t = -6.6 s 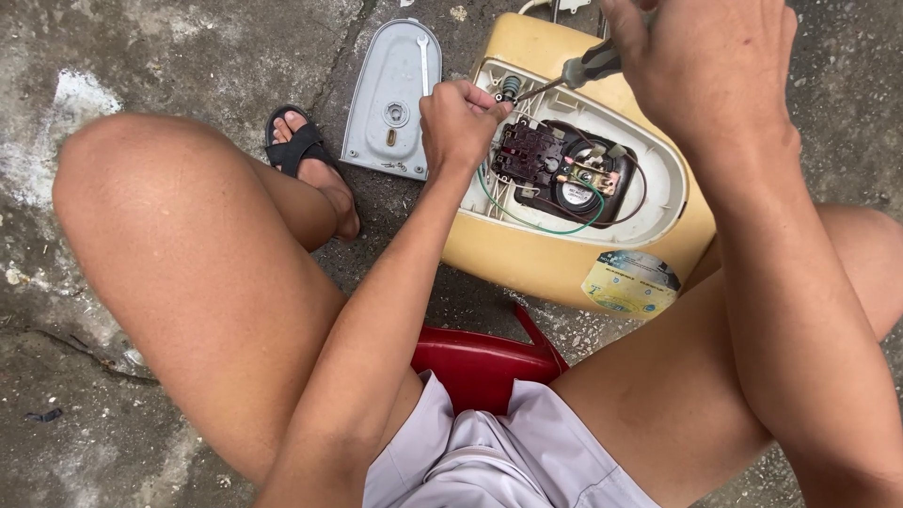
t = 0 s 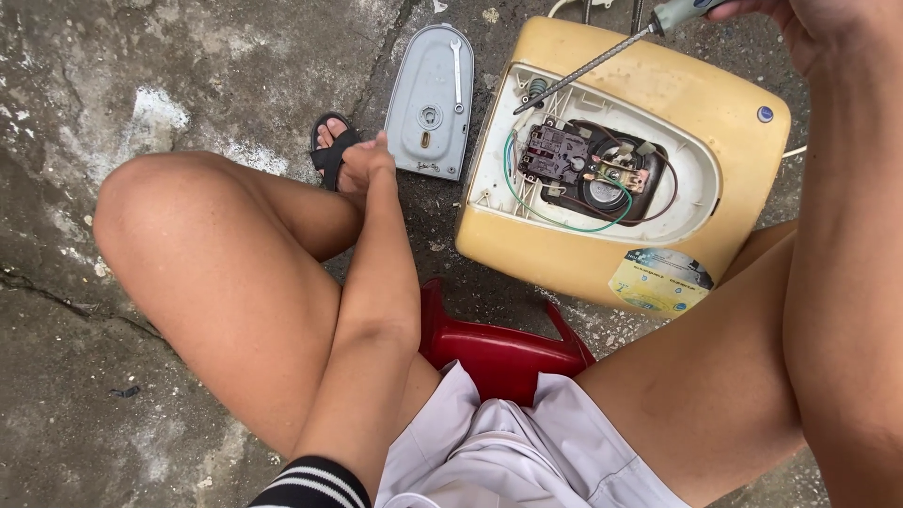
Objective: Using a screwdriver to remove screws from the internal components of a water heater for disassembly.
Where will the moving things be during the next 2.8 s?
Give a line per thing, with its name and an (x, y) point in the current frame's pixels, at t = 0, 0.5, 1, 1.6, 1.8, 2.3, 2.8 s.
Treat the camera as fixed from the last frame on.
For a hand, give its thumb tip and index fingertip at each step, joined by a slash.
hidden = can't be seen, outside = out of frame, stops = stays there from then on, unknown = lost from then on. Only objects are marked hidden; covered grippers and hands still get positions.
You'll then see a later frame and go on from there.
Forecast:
gray-and-black screwdriver with metal cap: hidden hidden outside (558, 36) (566, 27) (555, 38) (571, 23)
left hand: (385, 131)/(383, 144) (549, 60)/(521, 54) (572, 32)/(548, 42) (523, 71)/(530, 46) (515, 68)/(531, 69) (509, 82)/(528, 60) (516, 83)/(525, 61)

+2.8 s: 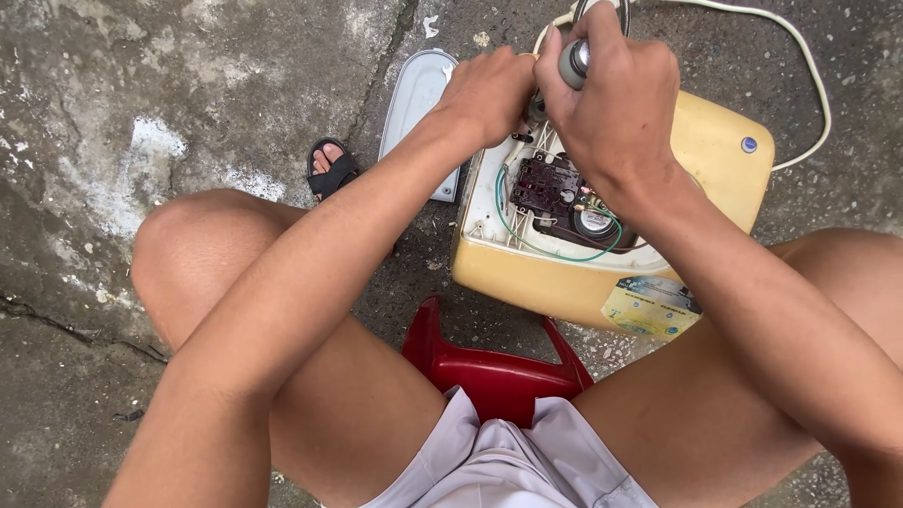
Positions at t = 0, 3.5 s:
gray-and-black screwdriver with metal cap: (564, 73) (570, 91)
right hand: (549, 33)/(579, 48) (541, 120)/(571, 105)

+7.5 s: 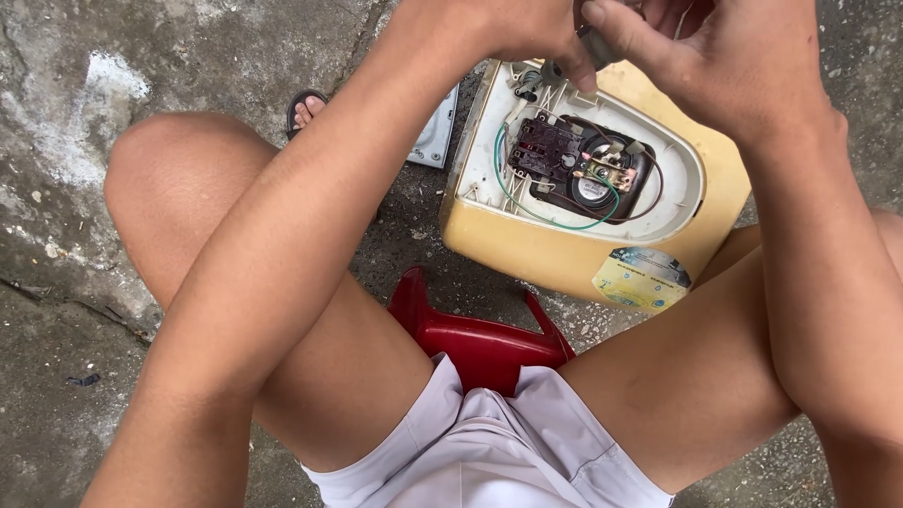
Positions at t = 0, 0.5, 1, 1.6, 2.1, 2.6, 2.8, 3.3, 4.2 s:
gray-and-black screwdriver with metal cap: (587, 51) (573, 53) (583, 60) (567, 57) (568, 53) (569, 40) (561, 47) (569, 30) (568, 17)
right hand: (599, 6)/(656, 43) (580, 49)/(610, 16) (612, 45)/(609, 19) (584, 44)/(618, 21) (598, 42)/(580, 1) (591, 17)/outside (617, 28)/(555, 16) (548, 61)/outside (570, 13)/outside

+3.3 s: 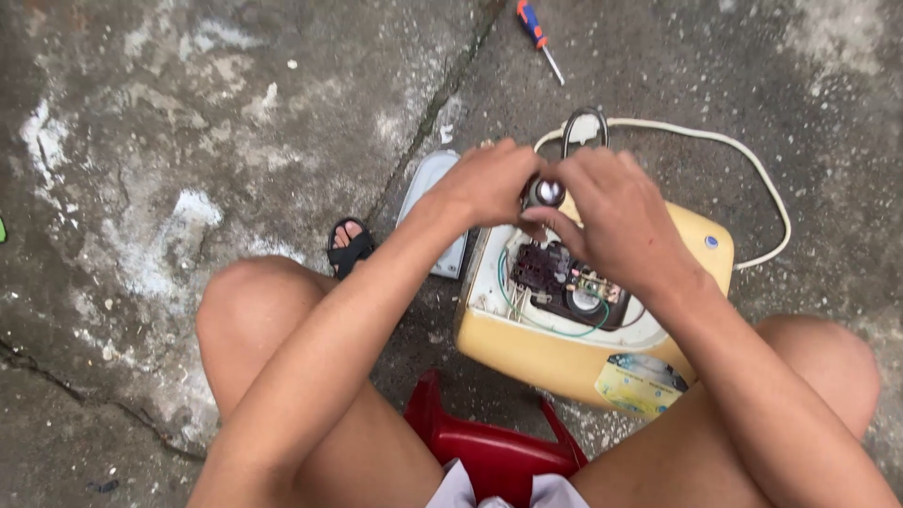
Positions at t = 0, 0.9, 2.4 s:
left hand: (543, 245)/(538, 197) (543, 226)/(515, 195) (521, 235)/(510, 192)
right hand: (524, 220)/(545, 178) (537, 190)/(540, 162) (540, 210)/(539, 173)

